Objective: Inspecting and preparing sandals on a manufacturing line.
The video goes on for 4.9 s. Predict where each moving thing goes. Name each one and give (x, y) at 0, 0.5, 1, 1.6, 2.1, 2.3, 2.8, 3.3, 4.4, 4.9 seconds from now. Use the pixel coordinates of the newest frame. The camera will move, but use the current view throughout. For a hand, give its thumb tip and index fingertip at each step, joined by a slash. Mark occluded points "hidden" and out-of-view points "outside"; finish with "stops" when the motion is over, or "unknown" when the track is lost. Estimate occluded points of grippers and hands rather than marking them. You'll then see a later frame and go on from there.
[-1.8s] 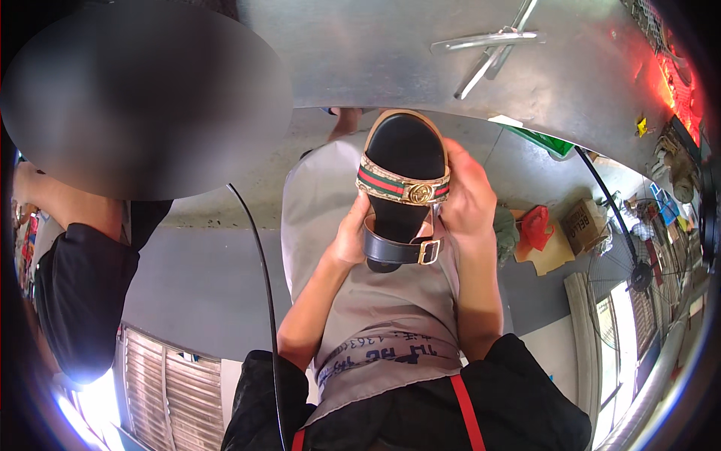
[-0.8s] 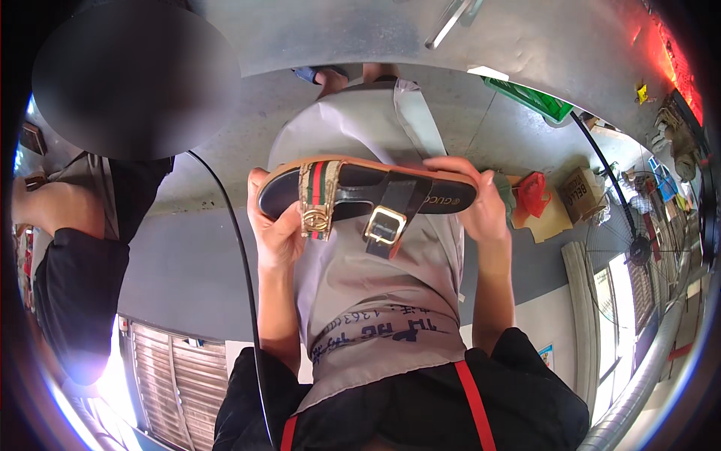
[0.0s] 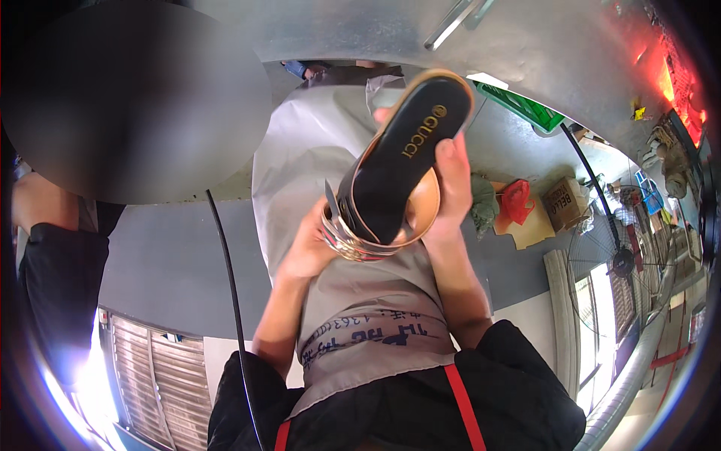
black sandal with striped strap and buckle: (397, 169) (382, 150) (397, 147) (374, 153) (402, 143) (416, 190) (399, 236) (337, 308) hidden hidden
left hand: (362, 238)/(355, 193) (314, 169)/(334, 137) (370, 86)/(406, 92) (374, 75)/(403, 93) (374, 102)/(412, 90) (402, 123)/(440, 103) (415, 132)/(441, 113) (398, 171)/(430, 163) outside outside
right hand: (458, 141)/(427, 97) (411, 130)/(386, 99) (435, 101)/(397, 84) (427, 103)/(382, 90) (433, 99)/(407, 93) (454, 130)/(420, 106) (454, 160)/(413, 118) (408, 197)/(393, 132) unknown

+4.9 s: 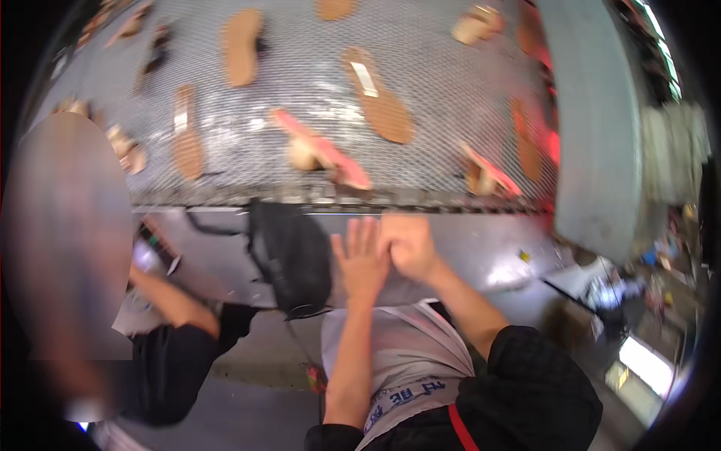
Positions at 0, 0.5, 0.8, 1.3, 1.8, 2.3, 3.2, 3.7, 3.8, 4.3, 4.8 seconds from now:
black sandal with striped strap and buckle: hidden hidden hidden hidden hidden hidden (541, 96) (541, 96) (541, 96) (541, 96) (541, 73)
left hand: (380, 251)/(378, 226) (377, 260)/(363, 235) (384, 264)/(367, 238) (393, 263)/(375, 235) (383, 263)/(368, 236) (375, 243)/(372, 220) (375, 233)/(373, 212) (377, 239)/(375, 215) (377, 245)/(374, 220) (391, 251)/(385, 228) (402, 243)/(400, 221)
right hand: (395, 240)/(386, 246) (461, 310)/(464, 310) (463, 307)/(466, 307) (469, 307)/(463, 304) (467, 306)/(458, 303) (450, 266)/(443, 269) (450, 261)/(447, 264) (458, 277)/(454, 280) (460, 287)/(456, 288) (488, 273)/(489, 275) (534, 76)/(536, 82)

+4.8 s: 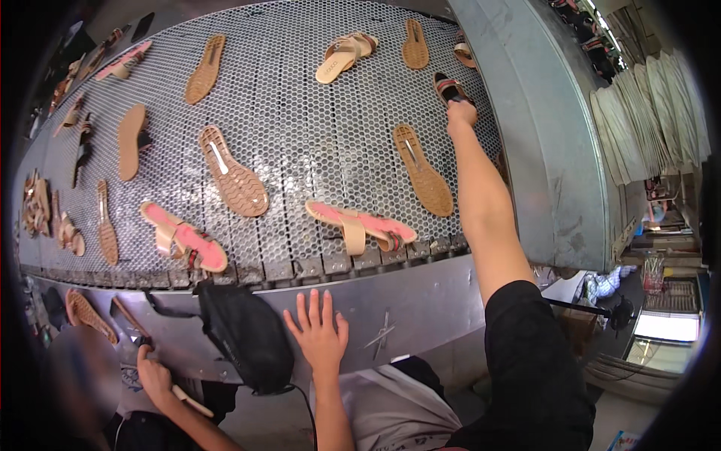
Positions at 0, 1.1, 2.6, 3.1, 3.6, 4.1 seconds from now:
black sandal with striped strap and buckle: (453, 92) (360, 396) (357, 401) (346, 406) (357, 404) (367, 399)
left hand: (335, 314)/(326, 294) (343, 383)/(345, 384) (340, 381)/(349, 373) (336, 379)/(347, 376) (340, 383)/(351, 376) (348, 381)/(354, 373)
right hand: (446, 99)/(450, 105) (357, 376)/(350, 372) (361, 374)/(350, 374) (358, 378)/(346, 380) (359, 375)/(351, 377) (365, 372)/(358, 372)

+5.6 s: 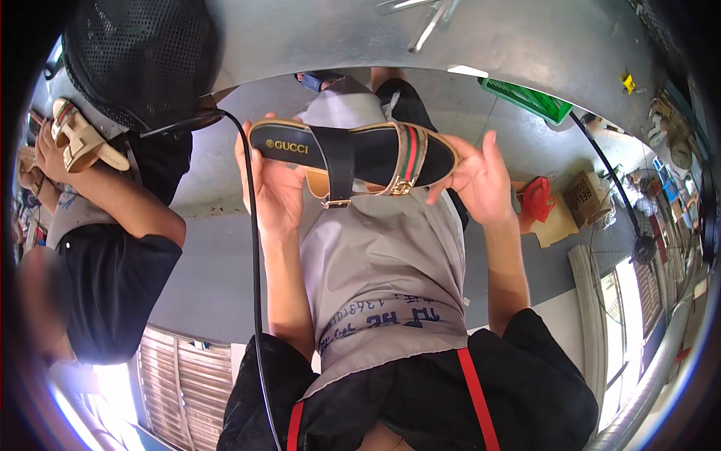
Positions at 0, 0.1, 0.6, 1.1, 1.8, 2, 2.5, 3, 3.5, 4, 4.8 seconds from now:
black sandal with striped strap and buckle: (351, 158) (353, 159) (367, 170) (384, 185) (360, 149) (361, 145) (349, 164) (367, 200) hidden hidden hidden
left hand: (244, 155)/(243, 124) (241, 163)/(242, 135) (277, 204)/(318, 182) (314, 232)/(365, 203) (312, 179)/(359, 186) (319, 173)/(359, 183) (309, 185)/(354, 198) (315, 166)/(345, 190) outside outside outside
right hand: (493, 129)/(424, 137) (497, 126)/(424, 131) (452, 89)/(374, 99) (482, 43)/(338, 68) (381, 87)/(363, 81) (377, 89)/(363, 82) (374, 93)/(354, 89) (428, 110)/(412, 82) unknown

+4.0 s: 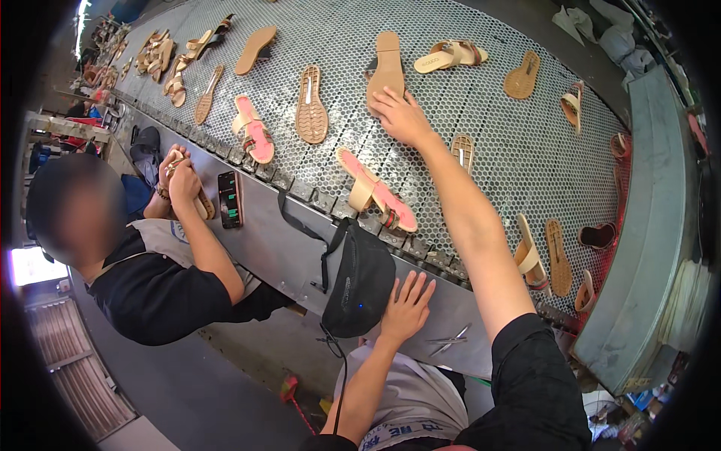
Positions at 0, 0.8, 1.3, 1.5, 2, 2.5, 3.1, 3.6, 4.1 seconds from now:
black sandal with striped strap and buckle: (385, 74) (375, 89) stops
left hand: (425, 307)/(434, 283) (437, 309)/(442, 284) (437, 305)/(443, 284) (438, 305)/(443, 284) (435, 305)/(442, 284) (355, 370)/(353, 355) (349, 405)/(346, 394) (323, 399)/(323, 392) (289, 403)/(296, 400)
right hand: (384, 117)/(373, 102) (478, 342)/(479, 333) (474, 349)/(487, 335) (474, 349)/(487, 335) (470, 347)/(484, 333) (460, 338)/(472, 324) (466, 343)/(479, 329) (469, 355)/(483, 341) (469, 360)/(485, 346)

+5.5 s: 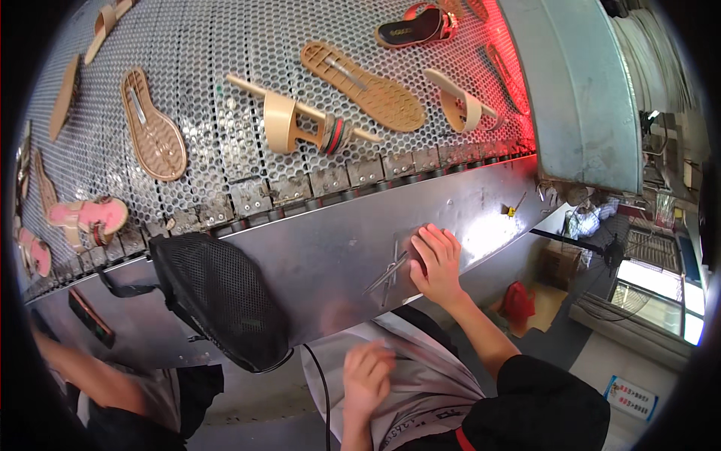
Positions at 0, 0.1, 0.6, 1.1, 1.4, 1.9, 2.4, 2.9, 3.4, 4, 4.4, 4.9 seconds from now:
black sandal with striped strap and buckle: (417, 28) (417, 28) (408, 25) (396, 325) (390, 356) (391, 354) (389, 351) (393, 355) (376, 353) (395, 356) (389, 351) (391, 352)
left hand: (383, 369)/(386, 366) (383, 337)/(389, 332) (382, 337)/(390, 335) (342, 360)/(355, 299) (346, 352)/(379, 329) (354, 336)/(353, 324) (362, 326)/(370, 316) (359, 323)/(368, 321) (328, 344)/(334, 328) (369, 331)/(387, 326) (368, 320)/(382, 311) (371, 323)/(384, 317)
right hand: (417, 259)/(417, 237) (424, 235)/(422, 216) (436, 9)/(443, 3) (427, 368)/(418, 364) (435, 355)/(438, 354) (388, 316)/(380, 322) (387, 316)/(376, 319) (386, 313)/(374, 318) (430, 365)/(413, 348) (394, 327)/(385, 316) (388, 314)/(375, 307) (387, 322)/(377, 320)

